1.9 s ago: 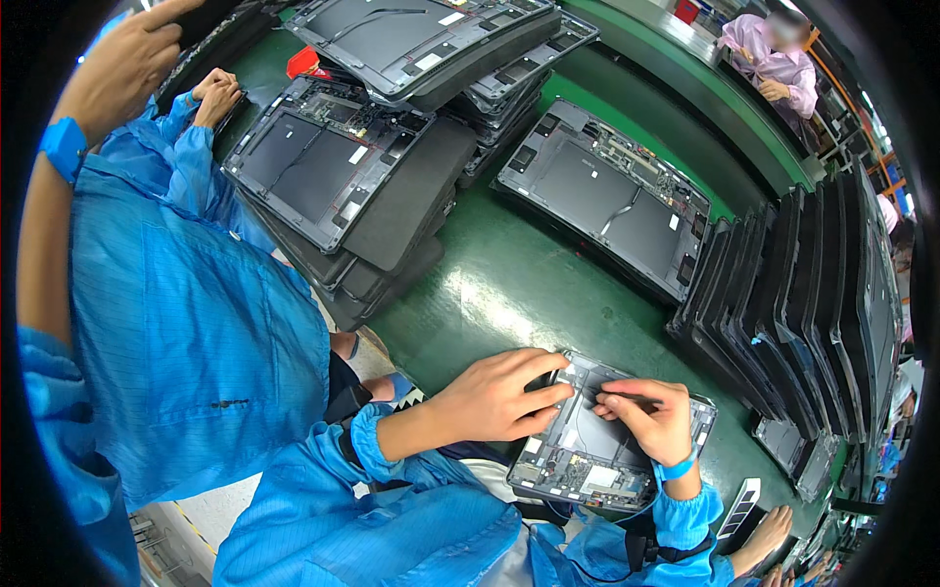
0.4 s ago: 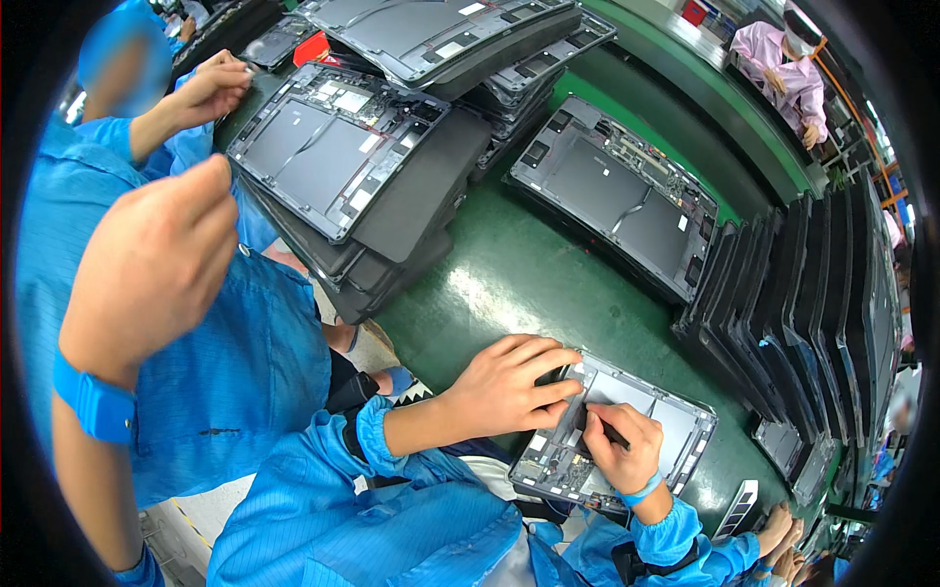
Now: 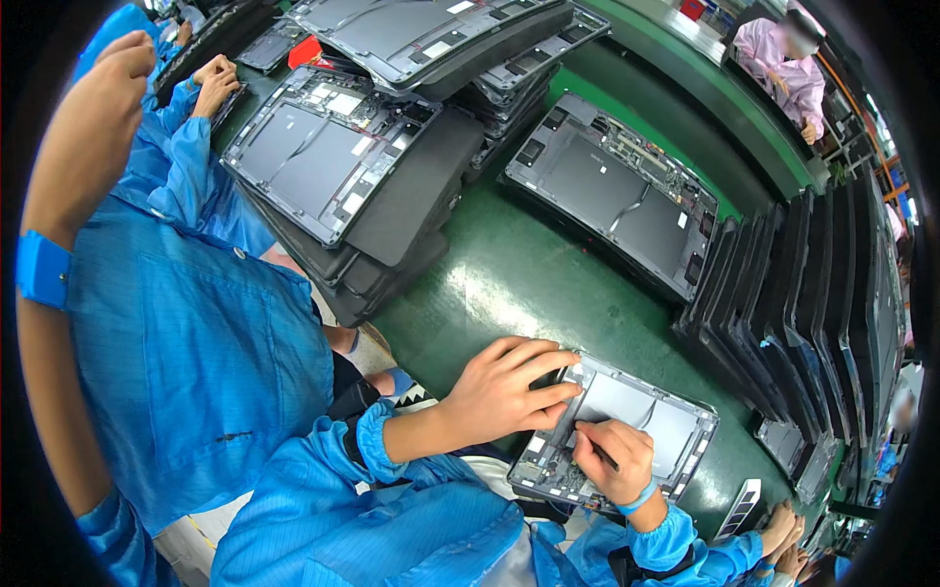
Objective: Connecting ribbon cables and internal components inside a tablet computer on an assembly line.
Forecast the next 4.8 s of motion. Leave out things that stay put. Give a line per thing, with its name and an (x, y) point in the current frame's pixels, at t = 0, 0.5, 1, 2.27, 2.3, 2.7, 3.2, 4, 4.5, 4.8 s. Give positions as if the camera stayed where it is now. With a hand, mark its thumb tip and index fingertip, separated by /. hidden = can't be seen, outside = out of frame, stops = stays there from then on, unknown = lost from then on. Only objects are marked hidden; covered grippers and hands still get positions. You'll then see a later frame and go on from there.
black plastic pry tool: (604, 455) (596, 453) (618, 453) (598, 465) (597, 465) (586, 478) (605, 475) (615, 475) (626, 504) (633, 519)
left hand: (555, 408)/(569, 391) (549, 454)/(574, 414) (542, 454)/(565, 429) (538, 444)/(561, 435) (538, 444)/(561, 434) (542, 443)/(559, 430) (534, 458)/(558, 441) (528, 455)/(555, 444) (524, 450)/(548, 441) (612, 403)/(621, 360)
right hand: (580, 437)/(583, 428) (578, 441)/(581, 435) (589, 441)/(592, 438) (569, 450)/(572, 444) (569, 450)/(573, 443) (562, 460)/(566, 454) (582, 457)/(585, 457) (592, 460)/(597, 461) (607, 473)/(607, 473) (628, 490)/(627, 484)

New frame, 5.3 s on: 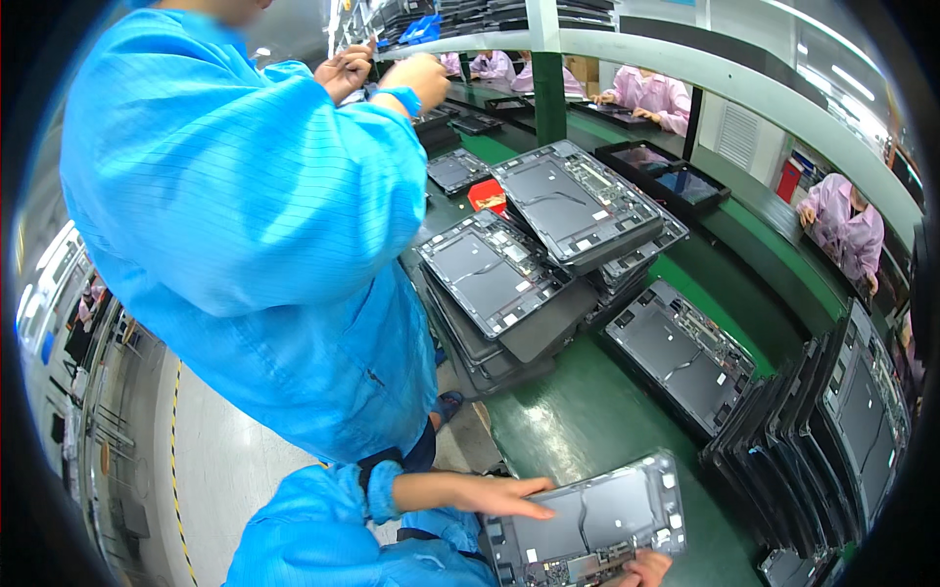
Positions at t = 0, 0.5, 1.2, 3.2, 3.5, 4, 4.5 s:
open gray tablet chassis: (585, 528) (452, 330) (490, 293) stops
open gray tablet chassis: (680, 352) (680, 352) (674, 355) (578, 466) (616, 506) (624, 537) (635, 543)
black plastic pry tool: outside (651, 575) (635, 556) hidden hidden hidden hidden
left hand: (554, 515)/(556, 509) (413, 365)/(415, 343) (630, 339)/(588, 305) (441, 482)/(441, 457) (492, 461)/(497, 427) (538, 509)/(541, 466) (583, 526)/(595, 474)
right hand: (629, 574)/(627, 567) (641, 556)/(636, 547) (629, 540)/(614, 536) (565, 511)/(580, 488) (625, 532)/(614, 532) (656, 475)/(666, 478) outside

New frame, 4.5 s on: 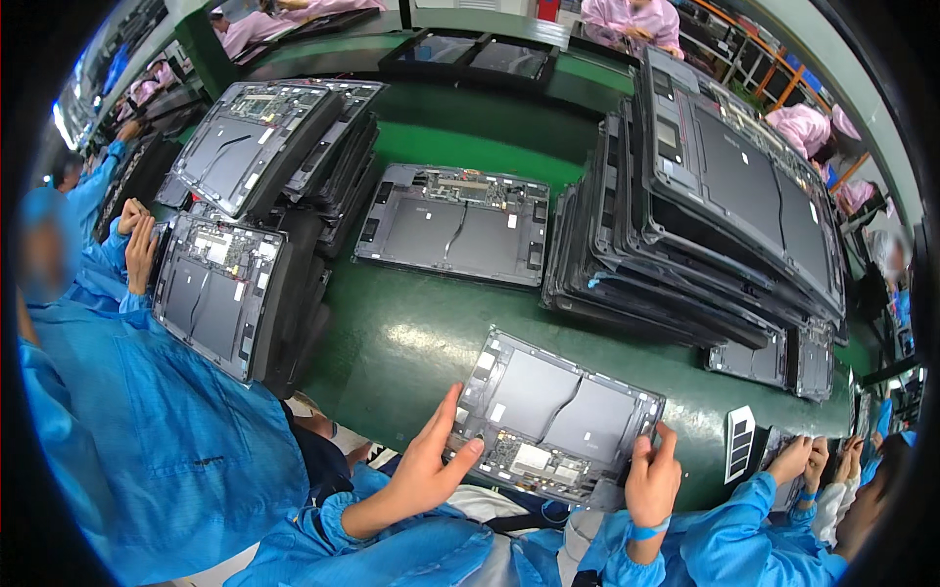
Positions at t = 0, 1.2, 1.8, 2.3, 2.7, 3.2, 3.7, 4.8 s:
open gray tablet chassis: (555, 421) (547, 416) (548, 404) stops
black plastic pry tool: hidden (605, 437) (540, 467) (553, 444) (563, 431) (560, 435) (558, 436) (513, 381)
left hand: (481, 446)/(455, 386) (528, 415)/(528, 404) (495, 440)/(496, 429) (499, 434)/(499, 419) (494, 426)/(493, 407) (455, 446)/(464, 434) (458, 436)/(469, 428) (466, 388)/(475, 372)
right hand: (649, 439)/(656, 435) (597, 431)/(594, 427) (520, 457)/(520, 445) (528, 437)/(535, 432) (536, 432)/(538, 430) (534, 433)/(537, 431) (532, 435)/(535, 431) (512, 384)/(514, 379)

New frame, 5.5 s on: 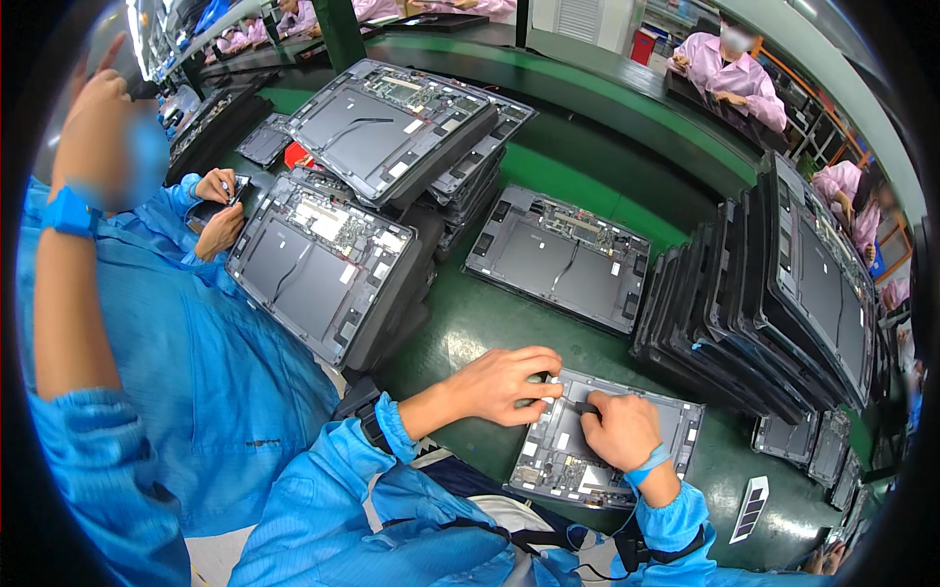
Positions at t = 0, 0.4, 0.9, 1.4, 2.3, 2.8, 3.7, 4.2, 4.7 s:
black plastic pry tool: (585, 408) (607, 377) (597, 387) (598, 385) (609, 387) (609, 418) (605, 440) (597, 444) (599, 452)
left hand: (539, 404)/(555, 392) (543, 397)/(557, 390) (543, 394)/(561, 387) (542, 394)/(559, 389) (544, 392)/(564, 388) (548, 392)/(565, 387) (547, 444)/(567, 428) stops
right hand: (589, 412)/(595, 413) (578, 383)/(571, 385) (572, 395)/(570, 387) (572, 394)/(570, 388) (582, 393)/(584, 391) (579, 412)/(584, 414) (577, 434)/(578, 435) (570, 436)/(572, 437) (574, 450)/(578, 451)

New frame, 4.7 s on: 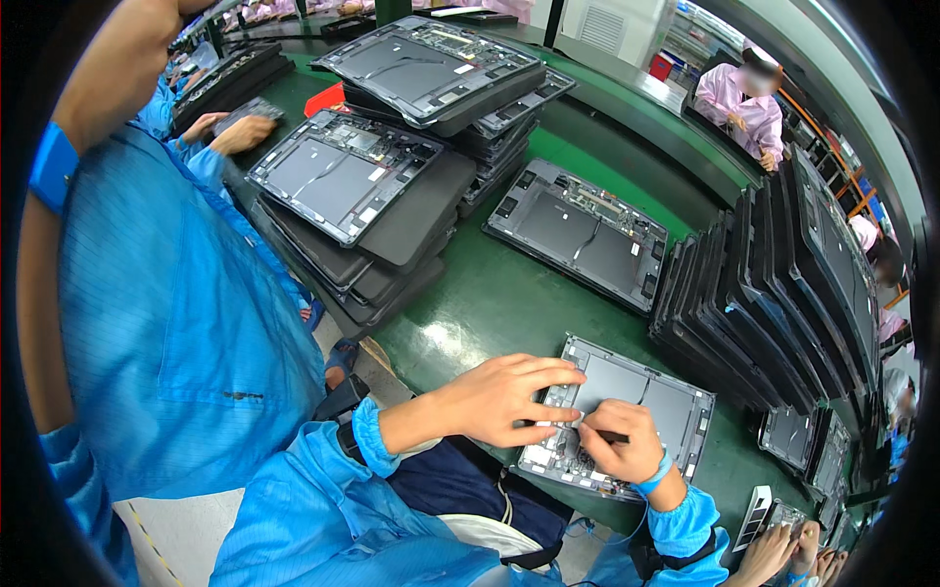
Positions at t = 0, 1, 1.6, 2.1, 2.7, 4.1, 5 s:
open gray tablet chassis: (617, 418) (617, 421) (608, 427) (581, 454) (392, 38) (427, 41) (427, 41)
open gray tablet chassis: (579, 232) (579, 232) (579, 232) (579, 232) (579, 232) (592, 434) (558, 445)
black plastic pry tool: (611, 436) (627, 439) (629, 430) (724, 470) (684, 430) hidden (644, 477)
left hand: (547, 428)/(574, 413) (534, 438)/(556, 427) (597, 393)/(589, 352) (556, 447)/(546, 407) (381, 59)/(371, 57) (581, 540)/(575, 536) (474, 403)/(478, 392)
right hand: (583, 433)/(588, 434) (604, 436)/(612, 439) (601, 438)/(604, 437) (687, 490)/(674, 484) (655, 434)/(652, 442) (681, 385)/(666, 378) (646, 461)/(640, 455)

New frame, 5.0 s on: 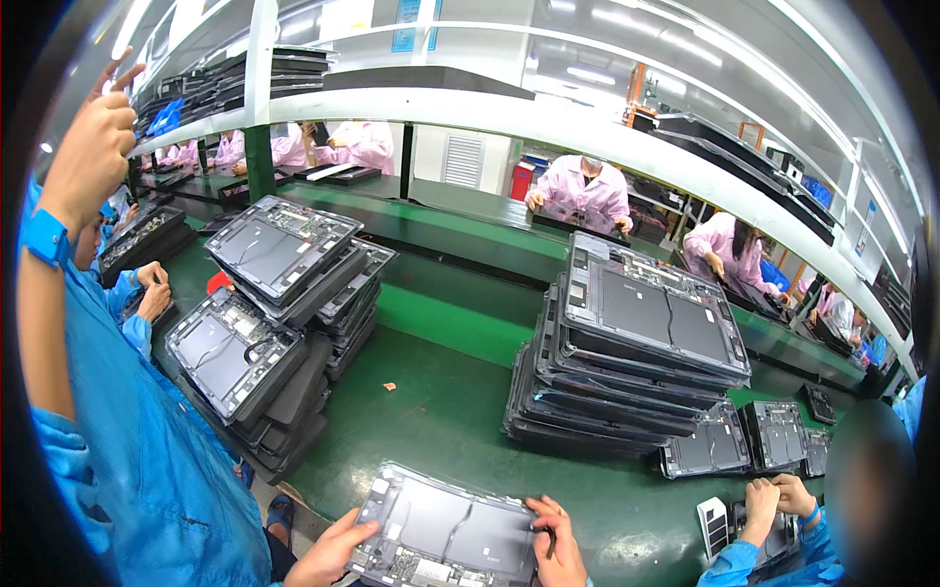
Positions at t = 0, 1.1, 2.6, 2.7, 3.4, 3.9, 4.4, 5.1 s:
open gray tablet chassis: (448, 536) (493, 517) stops
black plastic pry tool: (551, 542) (502, 530) (498, 535) (504, 532) (497, 522) (450, 494) (456, 500) (467, 456)
left hand: (377, 521)/(384, 515) (461, 503)/(458, 497) (405, 543)/(412, 524) (409, 545)/(415, 533) (410, 535)/(419, 526) (413, 498)/(416, 489) stops
right hand: (544, 529)/(538, 526) (480, 535)/(476, 531) (474, 534)/(474, 533) (477, 533)/(477, 531) (474, 520)/(471, 518) (442, 490)/(450, 484) (450, 495)/(450, 488) (437, 466)/(438, 472)

